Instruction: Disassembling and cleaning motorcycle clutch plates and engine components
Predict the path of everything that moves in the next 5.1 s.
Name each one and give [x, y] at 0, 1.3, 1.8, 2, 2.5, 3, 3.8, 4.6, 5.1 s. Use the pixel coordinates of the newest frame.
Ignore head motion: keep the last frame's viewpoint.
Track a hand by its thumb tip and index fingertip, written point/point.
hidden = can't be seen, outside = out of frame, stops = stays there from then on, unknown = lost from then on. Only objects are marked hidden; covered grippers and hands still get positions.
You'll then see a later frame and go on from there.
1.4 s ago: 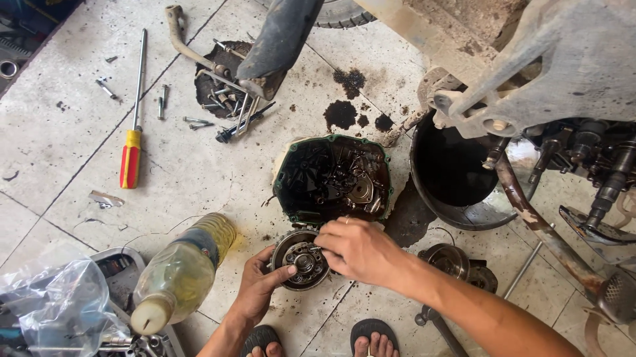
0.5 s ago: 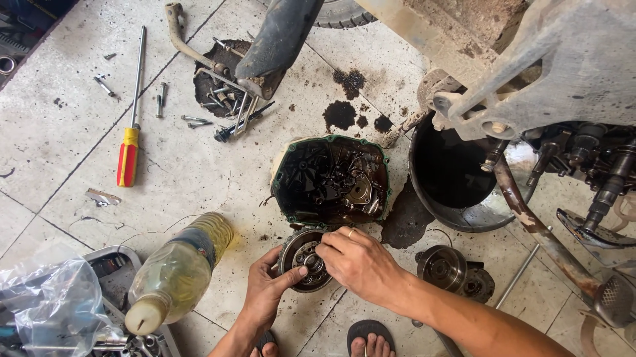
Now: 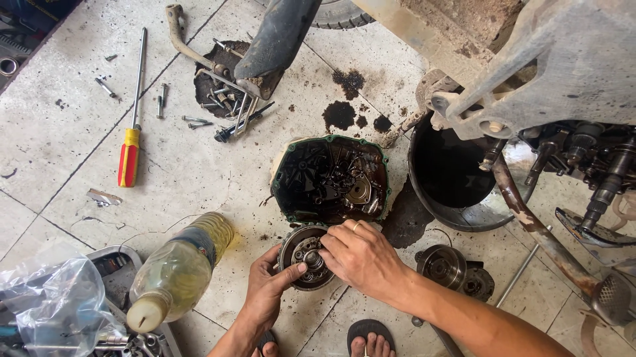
right hand: [325, 248]/[325, 238] [329, 150]/[329, 161] [323, 151]/[325, 163] [313, 166]/[315, 162] [313, 261]/[307, 254] [314, 257]/[302, 250] [314, 251]/[308, 248] [314, 198]/[321, 200] [322, 160]/[327, 176]

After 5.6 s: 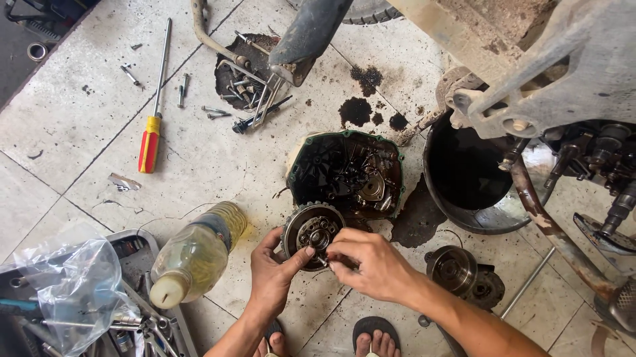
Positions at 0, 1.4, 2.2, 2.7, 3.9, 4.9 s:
round toothed metal clutch drum: [314, 236] [316, 228] [310, 223] [312, 221] [300, 235] [295, 246]
left hand: [309, 253]/[299, 230] [314, 247]/[301, 226] [307, 244]/[291, 221] [311, 243]/[294, 219] [301, 255]/[282, 231] [294, 267]/[275, 243]
right hand: [336, 261]/[329, 254] [324, 256]/[327, 242] [322, 253]/[322, 237] [327, 247]/[327, 232] [336, 159]/[338, 170] [351, 187]/[349, 185]

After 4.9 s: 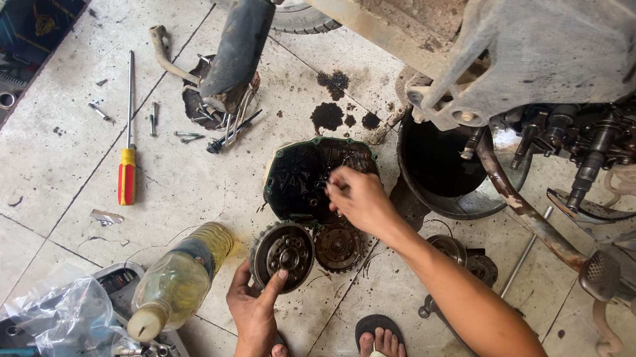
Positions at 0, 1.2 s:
round toothed metal clutch drum: [283, 258] [324, 261]
left hand: [284, 279]/[263, 257] [321, 276]/[310, 257]
right hand: [331, 191]/[330, 189] [360, 270]/[347, 266]

